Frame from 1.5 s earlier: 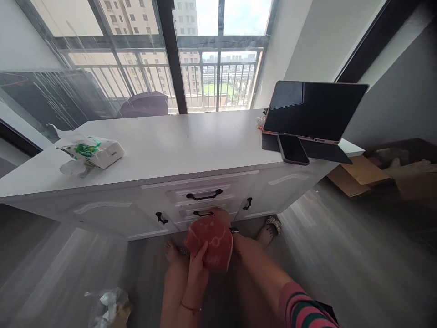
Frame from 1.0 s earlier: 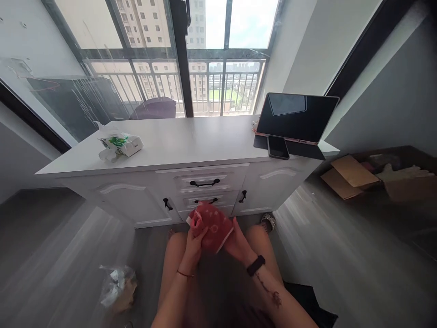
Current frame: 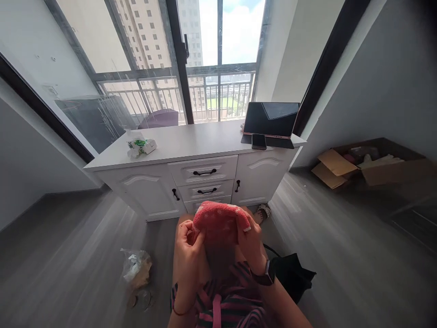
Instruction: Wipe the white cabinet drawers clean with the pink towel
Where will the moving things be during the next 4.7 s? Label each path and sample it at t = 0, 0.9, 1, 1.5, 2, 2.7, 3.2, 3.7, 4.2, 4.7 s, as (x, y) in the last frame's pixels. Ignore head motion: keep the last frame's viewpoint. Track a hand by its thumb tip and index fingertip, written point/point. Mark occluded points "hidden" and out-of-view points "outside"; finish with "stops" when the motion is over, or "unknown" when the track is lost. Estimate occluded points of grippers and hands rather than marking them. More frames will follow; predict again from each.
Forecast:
pink patterned towel: (218, 223) (205, 218) (206, 217) (199, 209) (211, 186) (199, 198) (207, 226) (220, 220) (237, 216) (226, 191)
white drawer with black handle: (204, 171) (204, 171) (204, 171) (204, 171) (204, 171) (204, 171) (204, 171) (204, 171) (204, 171) (204, 185)
left hand: (204, 227)/(200, 224) (199, 224)/(198, 207) (198, 223)/(196, 205) (184, 203)/(184, 199) (202, 183)/(209, 183) (186, 198)/(186, 197) (196, 218)/(198, 213) (196, 185)/(192, 181) (202, 173)/(199, 174) (204, 188)/(202, 192)
right hand: (238, 218)/(232, 210) (228, 208)/(206, 216) (226, 207)/(204, 215) (218, 201)/(215, 197) (221, 176)/(221, 169) (218, 192)/(218, 189) (207, 232)/(202, 218) (221, 214)/(218, 211) (239, 215)/(238, 218) (230, 191)/(224, 187)

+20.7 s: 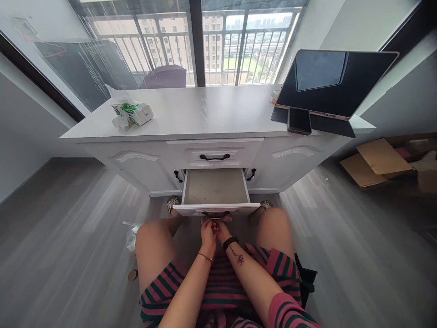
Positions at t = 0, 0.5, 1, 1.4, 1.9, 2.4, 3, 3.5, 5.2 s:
pink patterned towel: hidden (204, 210) (263, 200) (279, 195) (267, 193) (249, 207) (239, 252) (232, 268) (243, 256)
white drawer with black handle: (216, 210) (215, 211) (214, 205) (214, 189) (214, 182) (214, 175) stops
left hand: (211, 222)/(211, 221) (196, 234)/(194, 233) (216, 209)/(213, 209) (214, 193)/(211, 192) unknown

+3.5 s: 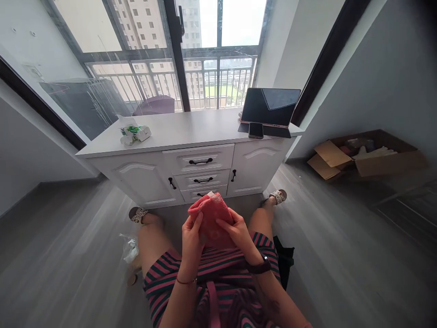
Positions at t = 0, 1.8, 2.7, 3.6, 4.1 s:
pink patterned towel: (213, 219) (225, 223) (239, 169) (209, 161) (200, 159)
white drawer with black handle: (200, 160) (199, 164) (203, 188) (204, 194) (201, 191)
left hand: (202, 212)/(203, 208) (198, 166)/(198, 164) (202, 191)/(200, 194) (138, 176)/(134, 172) (143, 169)/(142, 167)
right hand: (217, 220)/(217, 217) (227, 221)/(224, 216) (241, 163)/(239, 160) unknown

